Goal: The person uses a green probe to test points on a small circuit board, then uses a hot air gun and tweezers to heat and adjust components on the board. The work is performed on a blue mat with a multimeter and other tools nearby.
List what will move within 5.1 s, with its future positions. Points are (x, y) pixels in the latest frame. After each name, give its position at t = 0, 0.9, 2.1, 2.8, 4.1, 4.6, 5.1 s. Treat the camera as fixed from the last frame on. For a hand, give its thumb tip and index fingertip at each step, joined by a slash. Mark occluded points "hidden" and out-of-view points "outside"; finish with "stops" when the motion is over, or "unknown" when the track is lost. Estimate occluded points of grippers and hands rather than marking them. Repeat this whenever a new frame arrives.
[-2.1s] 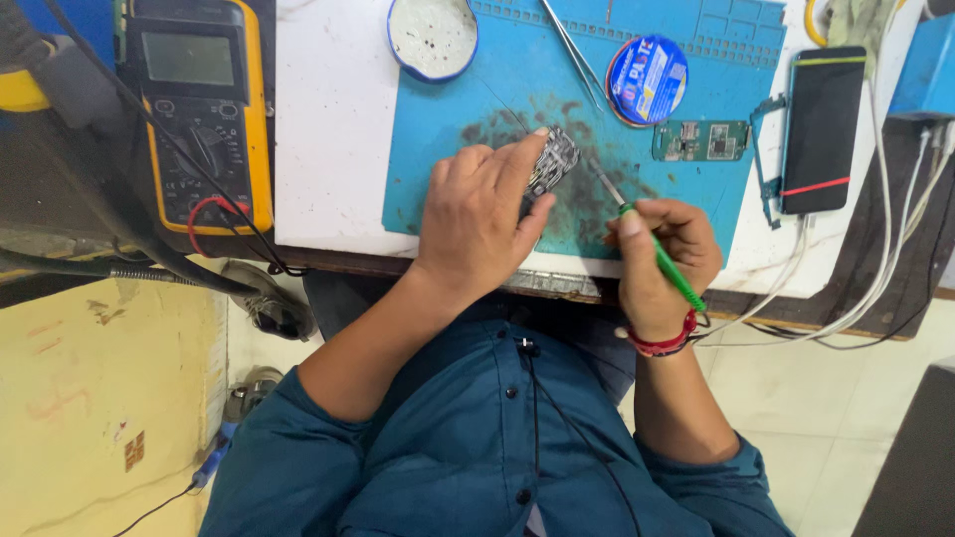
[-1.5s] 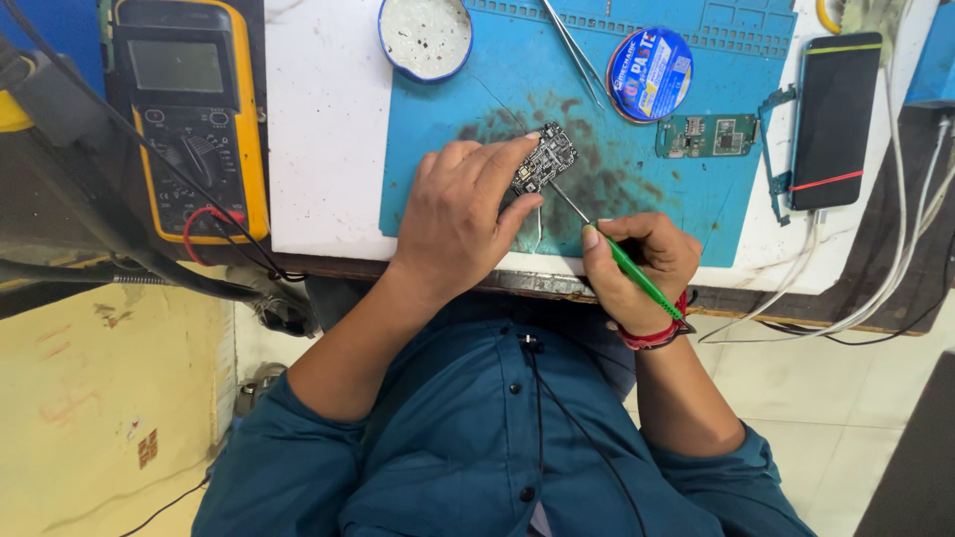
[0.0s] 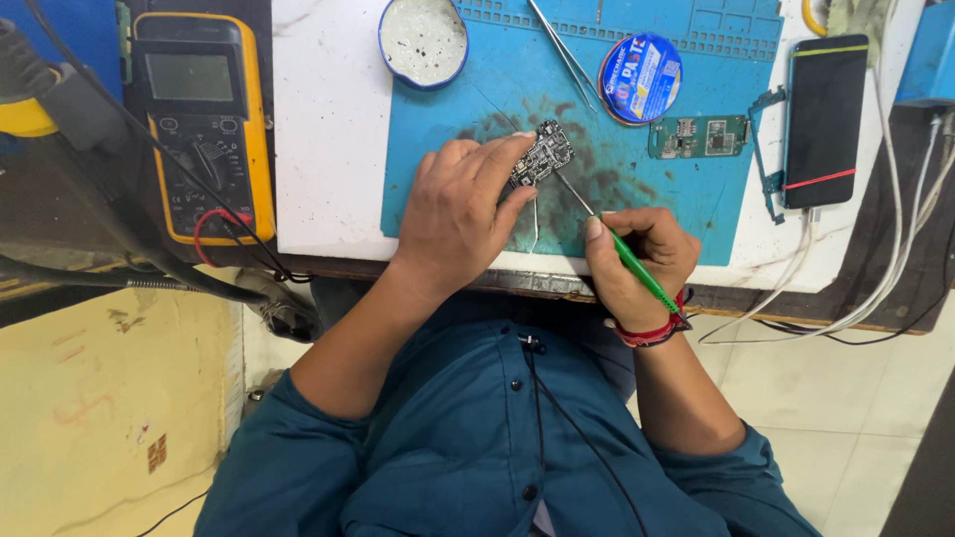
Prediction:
green-handled probe: (615, 242) (673, 214) (618, 234) stops
right hand: (596, 220)/(609, 219) (649, 199)/(658, 191) (598, 213)/(610, 209) stops

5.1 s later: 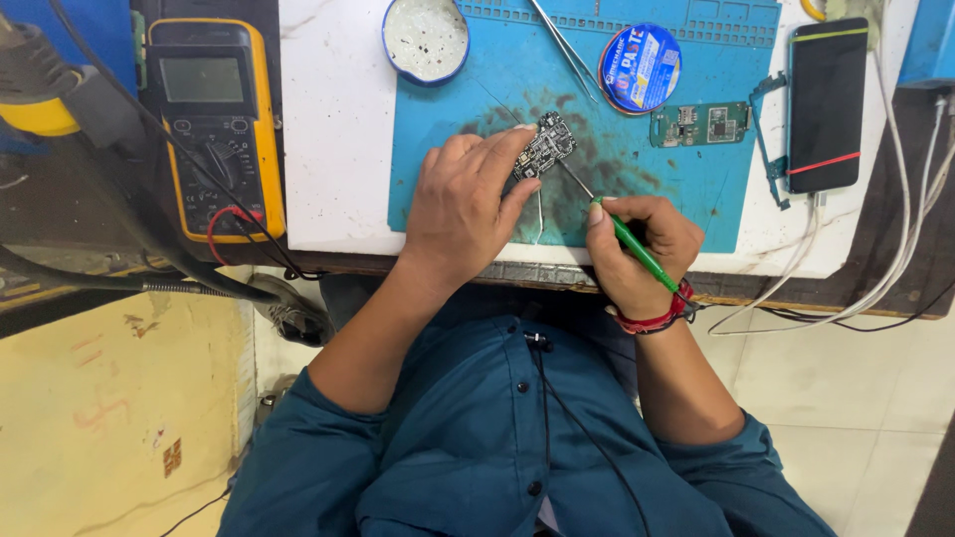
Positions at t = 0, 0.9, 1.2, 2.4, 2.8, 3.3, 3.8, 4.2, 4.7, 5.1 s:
left hand: (536, 186)/(530, 127) (539, 186)/(531, 128) (538, 187)/(532, 129) (537, 186)/(532, 125) (538, 187)/(530, 126) (536, 186)/(531, 125) (538, 186)/(530, 125) (540, 186)/(531, 125) (533, 197)/(532, 106) (534, 194)/(530, 107)

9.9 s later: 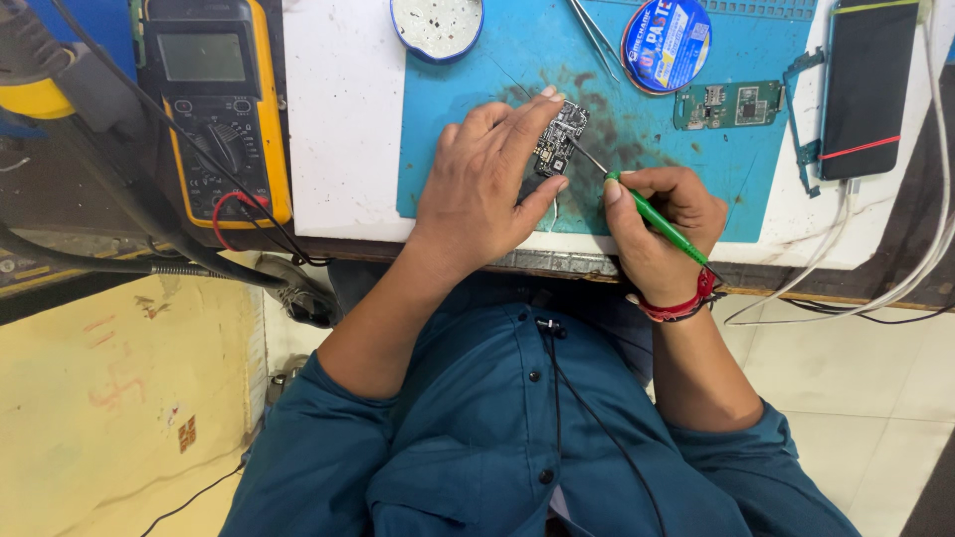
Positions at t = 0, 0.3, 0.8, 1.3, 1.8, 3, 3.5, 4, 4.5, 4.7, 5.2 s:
green-handled probe: (637, 201) (638, 202) (664, 197) (669, 192) (649, 196) (623, 210) stops
left hand: (561, 185)/(556, 95) (561, 185)/(556, 95) (542, 183)/(555, 95) (557, 163)/(540, 89) (554, 187)/(547, 87) (560, 180)/(543, 85) stops
right hand: (616, 184)/(628, 180) (616, 185)/(625, 178) (647, 179)/(661, 175) (653, 174)/(668, 170) (630, 180)/(644, 173) (602, 191)/(617, 188) stops

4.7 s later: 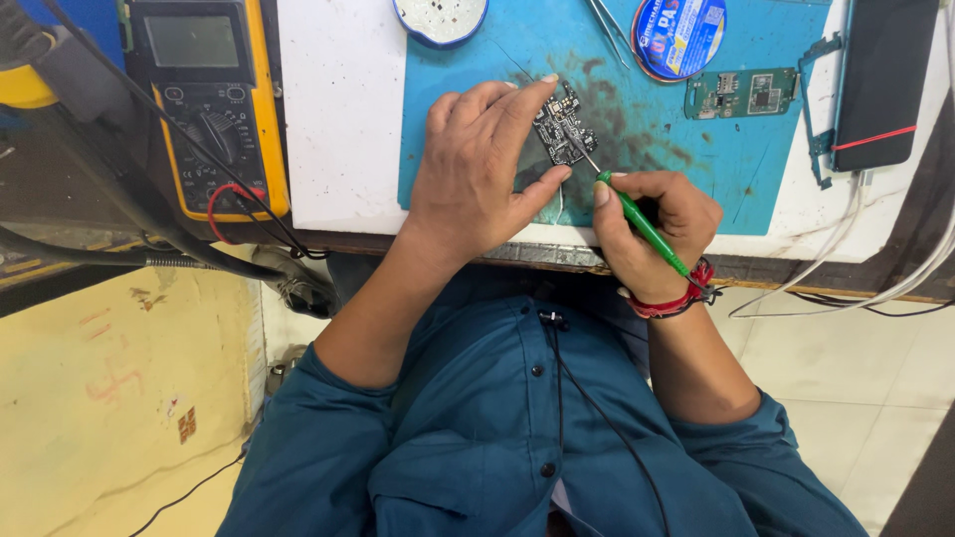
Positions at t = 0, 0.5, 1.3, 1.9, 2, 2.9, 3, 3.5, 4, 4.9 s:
green-handled probe: (627, 203) (625, 205) (628, 207) (642, 209) (649, 197) (638, 187) stops
left hand: (566, 176)/(549, 79) (566, 177)/(549, 80) (563, 173)/(548, 78) (554, 172)/(557, 82) (545, 173)/(557, 80) (533, 161)/(563, 72) stops
right hand: (605, 183)/(620, 180) (604, 187)/(617, 183) (605, 187)/(617, 183) (616, 184)/(627, 180) (628, 177)/(641, 170) (608, 171)/(620, 165) stops

